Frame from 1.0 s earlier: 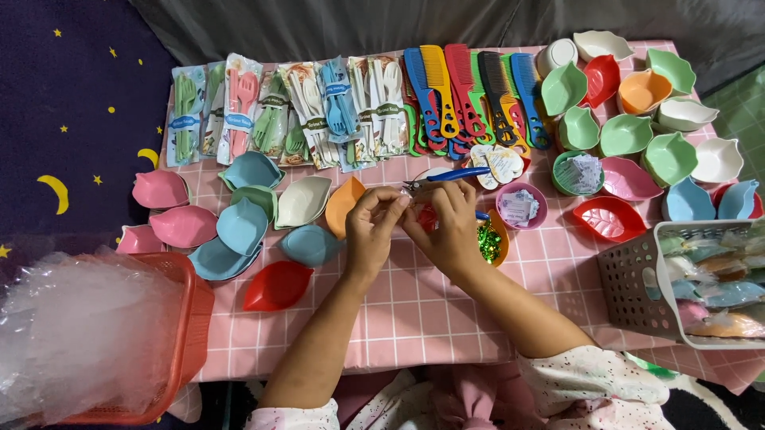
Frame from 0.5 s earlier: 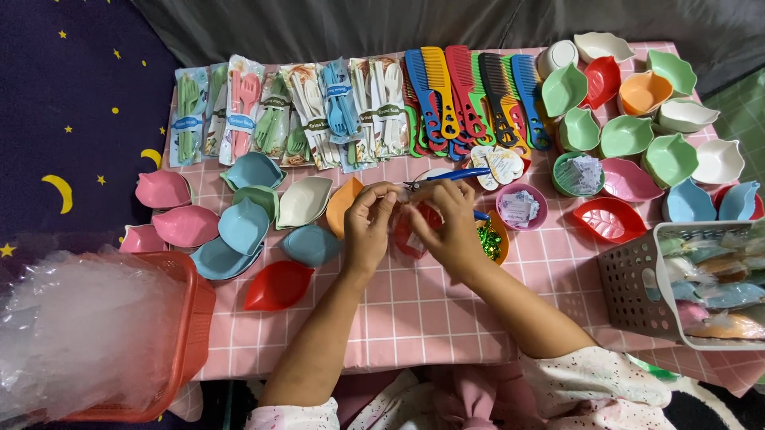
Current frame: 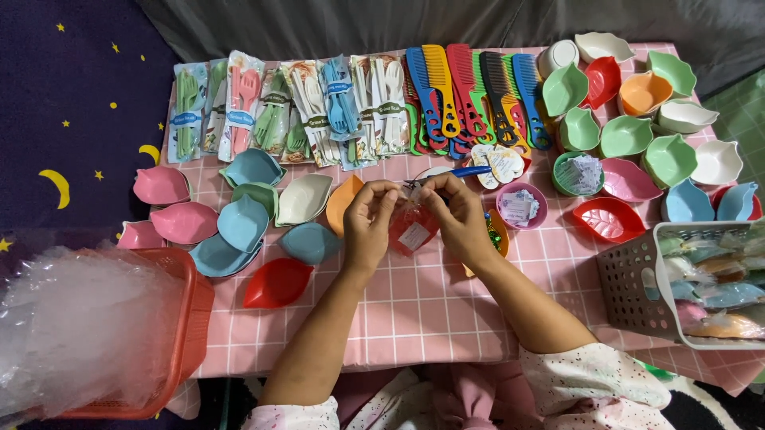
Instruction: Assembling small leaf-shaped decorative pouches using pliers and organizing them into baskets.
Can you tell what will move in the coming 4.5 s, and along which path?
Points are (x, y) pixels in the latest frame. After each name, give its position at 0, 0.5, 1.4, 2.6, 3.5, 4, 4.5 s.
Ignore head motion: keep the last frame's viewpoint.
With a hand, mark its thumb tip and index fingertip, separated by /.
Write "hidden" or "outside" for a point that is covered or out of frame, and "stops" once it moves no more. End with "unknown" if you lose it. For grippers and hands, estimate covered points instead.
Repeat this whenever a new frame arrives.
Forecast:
left hand: (396, 193)/(402, 189) (415, 203)/(412, 199) (415, 205)/(410, 196) (404, 198)/(406, 189) (394, 190)/(396, 189) (396, 194)/(396, 178) (400, 196)/(397, 189)
right hand: (422, 191)/(418, 193) (427, 191)/(424, 192) (424, 193)/(420, 189) (410, 203)/(414, 183) (409, 209)/(413, 200) (413, 199)/(412, 192) (422, 193)/(417, 193)

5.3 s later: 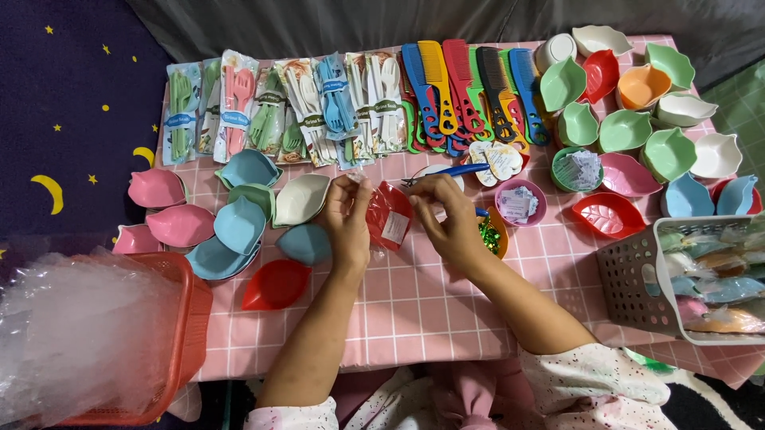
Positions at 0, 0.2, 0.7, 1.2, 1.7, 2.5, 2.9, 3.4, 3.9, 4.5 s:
red leaf dish in clear plastic pouch: (387, 215) (370, 210) (368, 207) (397, 183) (406, 192) (444, 201) (444, 196) (760, 258) outside outside
left hand: (368, 183)/(361, 183) (339, 182)/(335, 186) (328, 183)/(327, 190) (399, 212)/(361, 172) (427, 237)/(383, 167) (447, 256)/(425, 182) (430, 231)/(423, 182) (418, 216)/(420, 185) (406, 206)/(411, 185) (401, 203)/(409, 185)
right hand: (411, 198)/(409, 193) (405, 209)/(407, 199) (379, 243)/(390, 198) (404, 220)/(408, 192) (443, 225)/(448, 177) (440, 194)/(453, 163) (442, 194)/(454, 158) (722, 295)/outside outside outside

